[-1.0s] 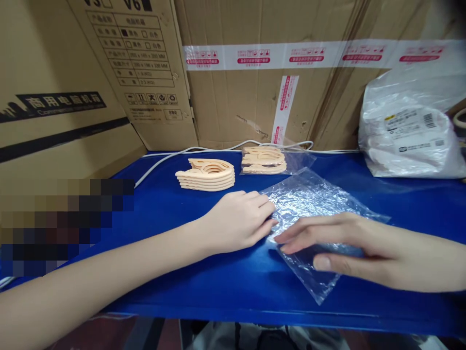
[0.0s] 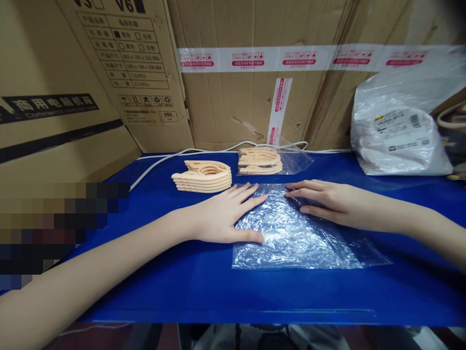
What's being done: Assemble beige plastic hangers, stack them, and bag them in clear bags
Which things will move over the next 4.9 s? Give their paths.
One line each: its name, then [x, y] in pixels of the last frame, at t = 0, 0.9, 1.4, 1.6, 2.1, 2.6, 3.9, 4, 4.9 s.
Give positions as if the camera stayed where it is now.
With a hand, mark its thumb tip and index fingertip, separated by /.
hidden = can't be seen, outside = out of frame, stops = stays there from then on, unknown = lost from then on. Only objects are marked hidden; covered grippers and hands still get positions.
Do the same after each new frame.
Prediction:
beige folding hanger: [204, 169] [204, 169] [204, 169] [204, 169] [204, 169] [204, 169] [235, 177] [253, 199] [286, 201]
right hand: [301, 211]/[283, 197] [309, 204]/[328, 218] [295, 241]/[267, 206] [295, 246]/[266, 203] [300, 241]/[273, 205] [321, 220]/[298, 192] [318, 201]/[306, 198] [313, 225]/[286, 206] [303, 192]/[291, 188]

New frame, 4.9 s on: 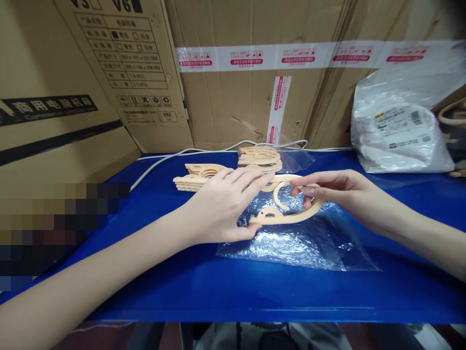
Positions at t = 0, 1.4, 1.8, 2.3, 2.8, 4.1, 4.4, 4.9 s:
beige folding hanger: [285, 200] [351, 175] [340, 192] [334, 200] [314, 198] [288, 202] [280, 202] [267, 200]
left hand: [260, 221]/[272, 178] [261, 262]/[263, 193] unknown
right hand: [302, 191]/[290, 187] [358, 189]/[331, 157] [350, 205]/[319, 173] [347, 214]/[313, 179] [323, 217]/[295, 184] [313, 216]/[290, 181] [309, 211]/[289, 180] [295, 209]/[282, 181]

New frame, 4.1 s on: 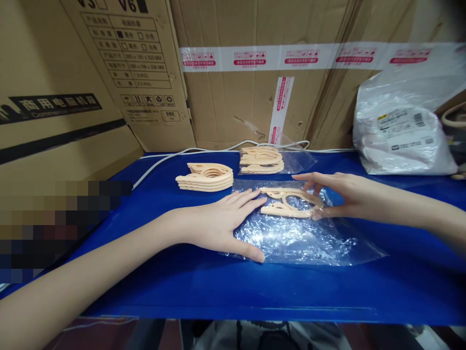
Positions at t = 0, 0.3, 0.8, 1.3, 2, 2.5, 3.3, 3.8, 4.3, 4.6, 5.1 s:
clear plastic bag: [291, 223] [291, 226] [291, 222] [284, 216] [291, 217] stops
beige folding hanger: [290, 202] [282, 202] [269, 200] [267, 194] [270, 196] [267, 192] stops
beige folding hanger: [206, 172] [206, 172] [206, 172] [206, 172] [206, 172] [206, 172] [206, 172] [206, 172] [207, 173] [206, 173] [227, 167]
right hand: [315, 216]/[292, 181] [311, 211]/[292, 180] [297, 209]/[284, 181] [298, 198]/[286, 171] [303, 208]/[287, 174] [302, 208]/[285, 176] [304, 208]/[285, 179] [306, 207]/[285, 177] [312, 189]/[298, 170] [311, 192]/[296, 174] [312, 182]/[301, 168]

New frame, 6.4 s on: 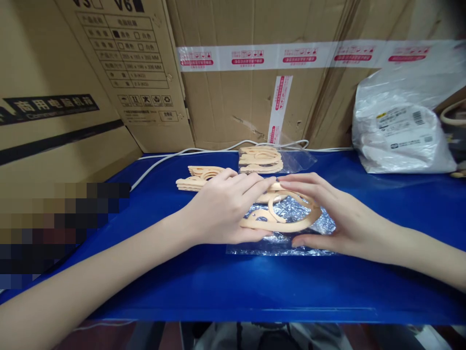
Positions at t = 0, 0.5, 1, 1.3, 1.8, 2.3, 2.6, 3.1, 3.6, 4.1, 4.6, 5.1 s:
beige folding hanger: [280, 207] [335, 188] [334, 208] [312, 219] [306, 221] [287, 224] [281, 222] [274, 224] [269, 223] stops
beige folding hanger: [201, 176] [201, 176] [201, 176] [201, 176] [201, 176] [201, 176] [201, 176] [201, 176] [201, 176] [201, 176] [207, 175] [224, 172]
left hand: [270, 231]/[273, 186] [269, 256]/[272, 186] [255, 258]/[265, 197] stops
right hand: [294, 239]/[279, 187] [341, 206]/[316, 163] [352, 221]/[313, 187] [330, 240]/[291, 197] [336, 231]/[299, 193] [324, 228]/[291, 193] [316, 224]/[286, 192] [310, 223]/[285, 190] [305, 221]/[281, 193] [309, 213]/[287, 186] [316, 219]/[289, 185] [317, 194]/[297, 171]

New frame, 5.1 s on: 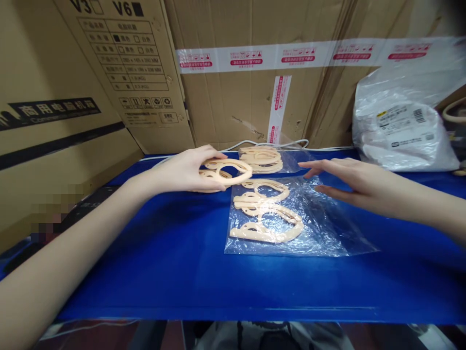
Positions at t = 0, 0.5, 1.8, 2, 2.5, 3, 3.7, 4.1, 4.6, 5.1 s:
beige folding hanger: [223, 172] [276, 207] [287, 199] [322, 162] [342, 190] [312, 190] [291, 193] [281, 191] [271, 190] [264, 190]
left hand: [229, 187]/[227, 161] [269, 229]/[277, 184] [278, 228]/[276, 172] [256, 199]/[260, 171] [246, 197]/[248, 194] [246, 197]/[248, 196] [242, 192]/[244, 187] [239, 188]/[241, 185] [237, 188]/[239, 184] [236, 185]/[240, 182]
right hand: [315, 194]/[296, 171] [300, 210]/[282, 180] [297, 223]/[284, 173] [323, 185]/[315, 138] [356, 200]/[323, 168] [321, 206]/[298, 171] [303, 209]/[287, 174] [306, 203]/[288, 171] [298, 199]/[286, 171] [289, 196]/[279, 173]

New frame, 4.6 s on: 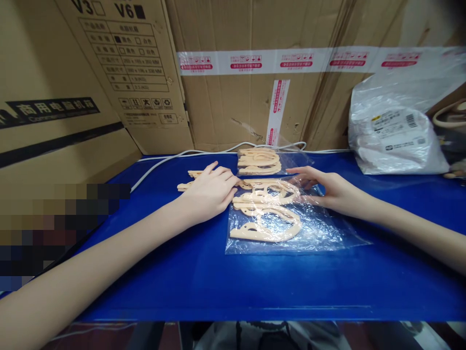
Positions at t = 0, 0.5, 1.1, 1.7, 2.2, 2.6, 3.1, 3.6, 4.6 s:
beige folding hanger: [270, 192] [263, 191] stops
beige folding hanger: [197, 178] [197, 178] [197, 178] [197, 178] [197, 178] [197, 178] [197, 178] [207, 180] [211, 172]
left hand: [237, 189]/[239, 185] [236, 186]/[239, 183] [236, 183]/[237, 184] [232, 180]/[234, 180] [230, 178]/[235, 177] [233, 198]/[233, 194] [234, 195]/[234, 197] [220, 180]/[217, 163] [212, 184]/[211, 162]
right hand: [296, 200]/[285, 173] [287, 198]/[278, 175] [284, 197]/[279, 177] [283, 195]/[279, 178] [285, 193]/[278, 180] [285, 194]/[279, 180] [286, 194]/[278, 181] [292, 194]/[281, 176] [316, 182]/[300, 159]

